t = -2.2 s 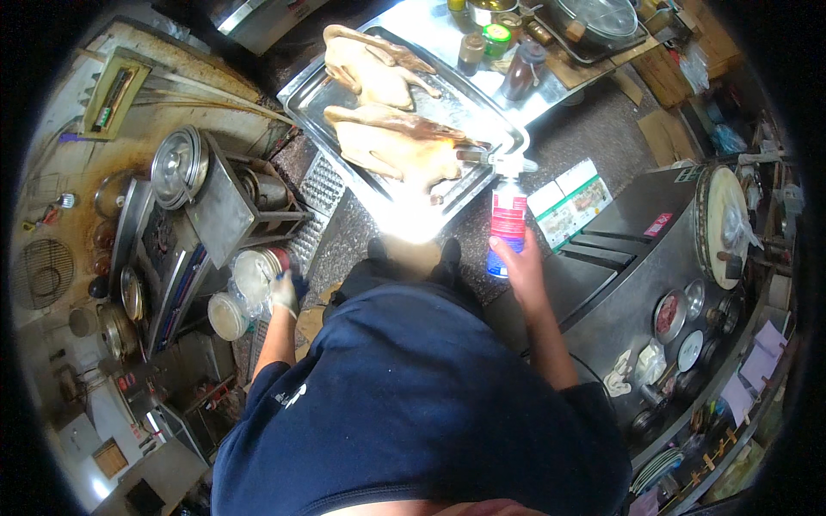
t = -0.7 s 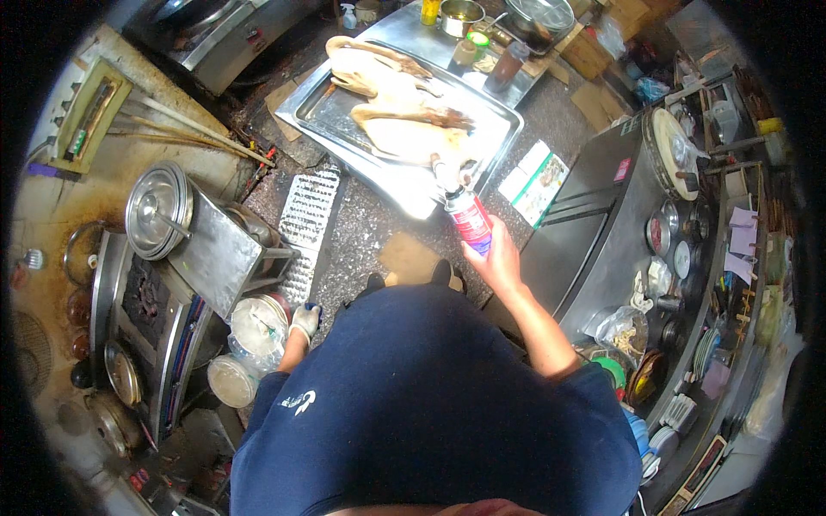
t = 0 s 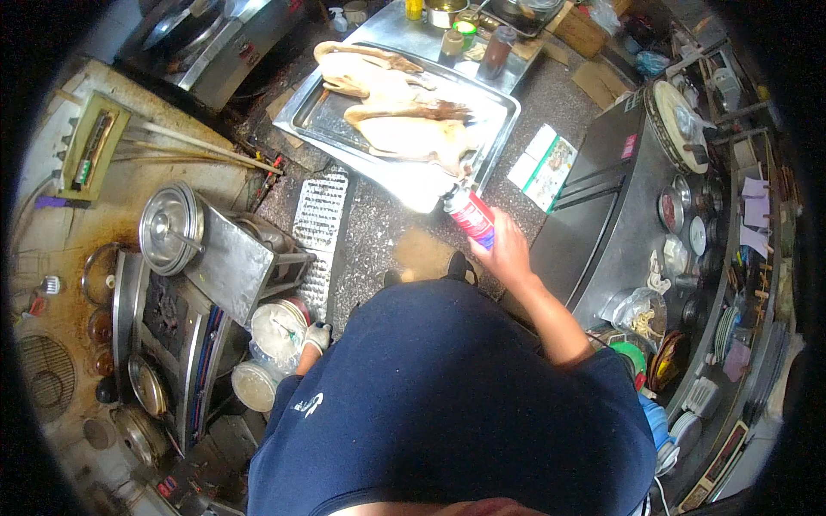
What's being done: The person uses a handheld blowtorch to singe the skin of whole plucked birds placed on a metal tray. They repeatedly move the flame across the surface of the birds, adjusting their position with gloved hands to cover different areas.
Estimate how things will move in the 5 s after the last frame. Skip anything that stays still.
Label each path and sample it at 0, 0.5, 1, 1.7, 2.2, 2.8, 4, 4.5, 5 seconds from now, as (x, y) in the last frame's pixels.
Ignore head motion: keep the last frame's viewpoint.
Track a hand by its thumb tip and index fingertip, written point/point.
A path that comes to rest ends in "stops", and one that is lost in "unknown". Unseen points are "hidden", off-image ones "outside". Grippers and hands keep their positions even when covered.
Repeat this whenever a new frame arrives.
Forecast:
blowtorch with red and blue gas canister: (469, 212) (481, 233) (493, 238) (507, 222) (519, 209) (508, 218) (465, 191) (457, 209) (452, 217)
left hand: (330, 321)/(327, 324) (331, 312)/(331, 316) (327, 304)/(324, 310) (329, 311)/(326, 314) stops
right hand: (473, 239)/(490, 209) (486, 263)/(506, 234) (487, 265)/(512, 240) (492, 245)/(511, 231) (502, 225)/(511, 219) (495, 239)/(502, 230) (454, 223)/(475, 197) (456, 241)/(476, 207) (458, 243)/(472, 211)

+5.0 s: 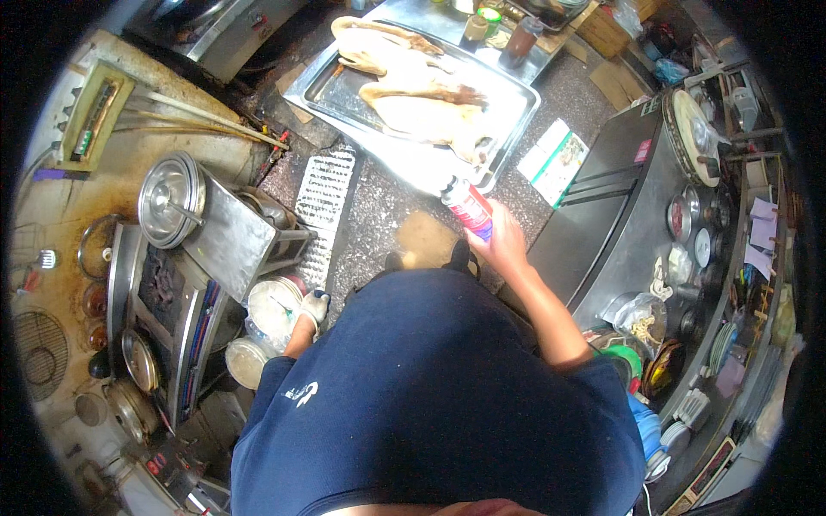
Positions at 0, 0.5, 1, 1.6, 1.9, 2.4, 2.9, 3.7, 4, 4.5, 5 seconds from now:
blowtorch with red and blue gas canister: (465, 204) (446, 184) (499, 203) (531, 188) (535, 202) (535, 198) (528, 176) (550, 183) (553, 182) (541, 161) (538, 147)
left hand: (326, 293)/(322, 295) (327, 297)/(325, 303) (313, 256)/(310, 254) (427, 104)/(428, 87) (407, 109)/(412, 99) (405, 133)/(415, 116) (416, 143)/(420, 120) (469, 190)/(467, 177) (480, 196)/(482, 180) (457, 151)/(452, 139) (434, 159)/(429, 147)
right hand: (469, 231)/(485, 199) (457, 211)/(469, 176) (490, 232)/(516, 206) (518, 213)/(531, 199) (525, 226)/(534, 211) (525, 221)/(533, 208) (522, 204)/(532, 185) (545, 207)/(548, 193) (549, 204)/(548, 192) (536, 182)/(539, 171) (538, 173)/(537, 160)

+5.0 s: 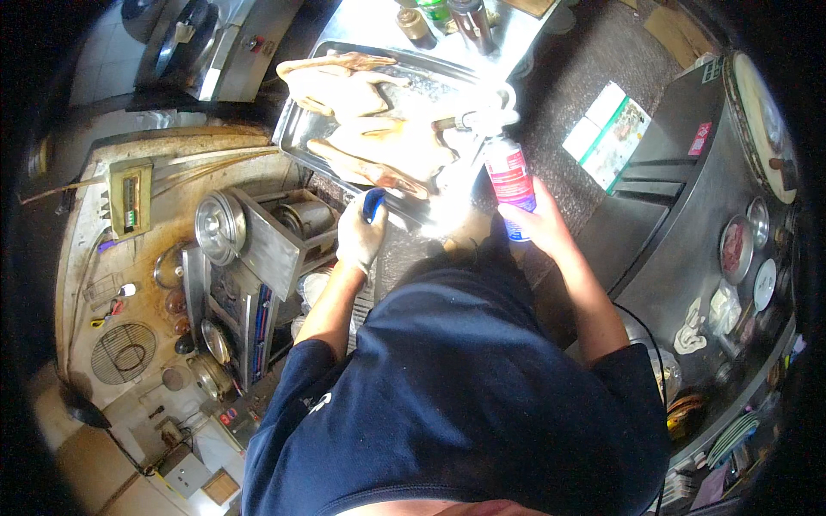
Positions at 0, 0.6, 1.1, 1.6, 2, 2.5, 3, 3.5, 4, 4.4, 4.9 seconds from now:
blowtorch with red and blue gas canister: (507, 170) (498, 155) (539, 150) (548, 146) (506, 120) (483, 111) (453, 146) (427, 139) (427, 176) (439, 187) (443, 193)
whole plucked bird: (386, 150) (386, 150) (386, 150) (389, 156) (393, 149) (379, 150) (353, 161) (364, 151) (369, 151) (359, 159) (363, 158)
left hand: (383, 206)/(378, 192) (374, 214)/(372, 203) (417, 207)/(418, 192) (472, 141)/(475, 145) (465, 111)/(471, 108) (445, 146)/(449, 149) (403, 195)/(411, 189) (425, 178)/(433, 168) (446, 177)/(454, 162) (440, 182)/(443, 168) (438, 185)/(448, 177)
right hand: (501, 208)/(510, 185) (497, 192)/(504, 167) (535, 185)/(546, 161) (547, 181)/(557, 161) (509, 156)/(512, 131) (492, 153)/(498, 124) (462, 194)/(470, 161) (443, 187)/(444, 150) (444, 222)/(449, 176) (454, 232)/(460, 187) (457, 239)/(464, 199)

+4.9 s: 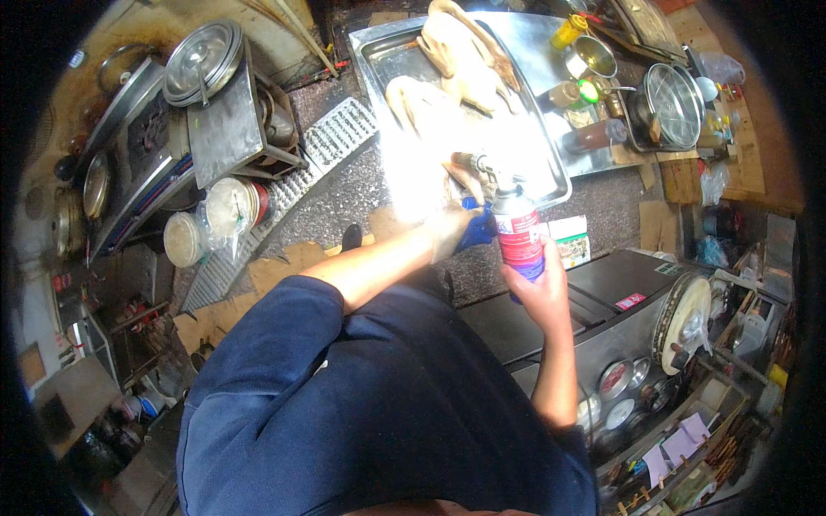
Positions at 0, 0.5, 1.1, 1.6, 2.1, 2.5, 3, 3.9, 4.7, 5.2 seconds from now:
blowtorch with red and blue gas canister: (516, 230) (504, 216) (464, 216) (456, 208) (454, 244) (432, 250) (425, 262) (414, 269) (436, 301) (435, 299)
left hand: (490, 211)/(498, 211) (471, 204)/(484, 210) (473, 208)/(481, 208) (422, 216)/(426, 215) (258, 295)/(255, 288) (272, 254)/(272, 257) (265, 244)/(264, 247) (261, 246)/(260, 246) (271, 234)/(270, 236) (271, 233)/(269, 236)
right hand: (503, 270)/(526, 246) (487, 254)/(512, 225) (473, 250)/(494, 218) (461, 242)/(486, 208) (456, 282)/(485, 246) (434, 288)/(462, 254) (423, 303)/(454, 276) (409, 306)/(441, 287) (412, 321)/(454, 319) (414, 317)/(454, 311)

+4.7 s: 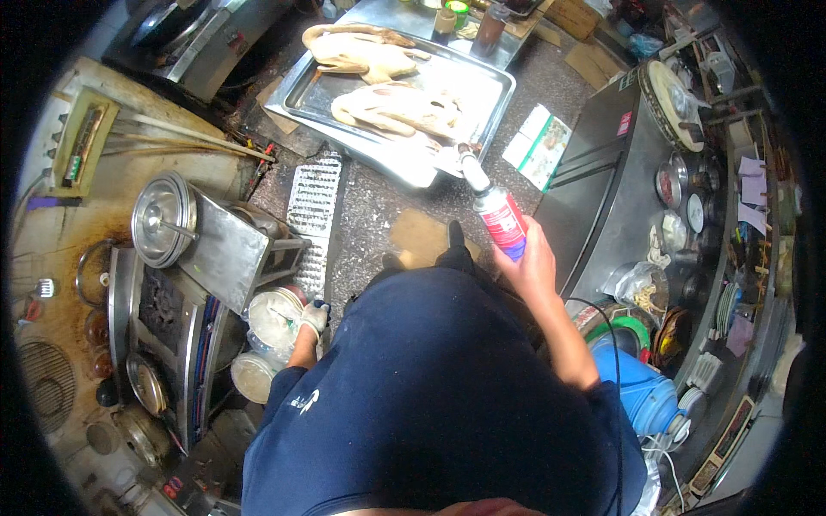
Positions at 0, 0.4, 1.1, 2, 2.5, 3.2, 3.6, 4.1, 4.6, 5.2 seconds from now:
blowtorch with red and blue gas canister: (498, 215) (496, 218) (490, 205) (529, 163) (535, 163) (534, 168) (526, 167) (534, 153) (530, 144) (509, 145)
right hand: (495, 247)/(522, 216) (493, 246)/(517, 214) (492, 234)/(513, 202) (524, 188)/(528, 174) (533, 186)/(532, 173) (534, 190)/(530, 176) (525, 194)/(531, 174) (535, 168)/(527, 163) (530, 158)/(523, 155) (510, 173)/(517, 154)

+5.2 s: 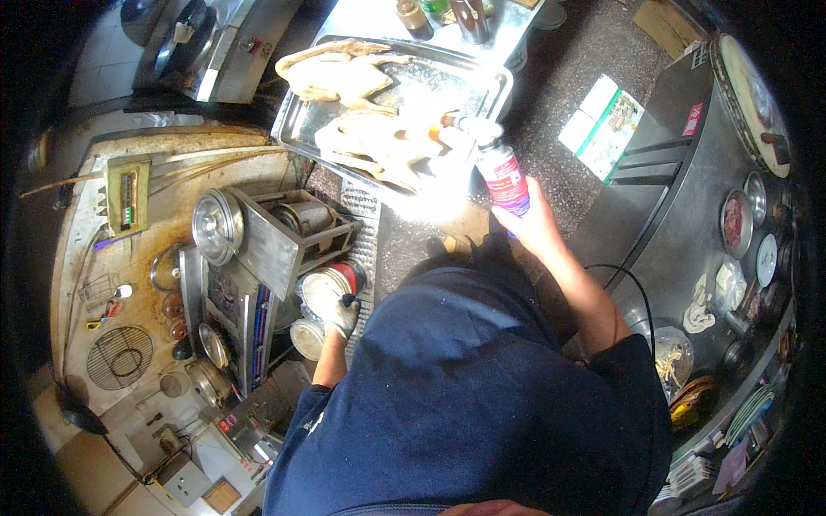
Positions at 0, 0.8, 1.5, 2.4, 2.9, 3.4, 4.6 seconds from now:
blowtorch with red and blue gas canister: (501, 172) (432, 316) (388, 398) (504, 188) (498, 190) (538, 183) (489, 202)
left hand: (356, 302)/(350, 301) (299, 182)/(289, 166) (395, 226)/(389, 212) (361, 312)/(354, 311) (345, 260)/(337, 260) (447, 125)/(440, 115) (321, 277)/(308, 270)
right hand: (495, 209)/(513, 180) (513, 192)/(529, 157) (501, 197)/(516, 156) (496, 222)/(521, 186) (496, 219)/(519, 184) (514, 211)/(546, 188) (479, 230)/(505, 197)

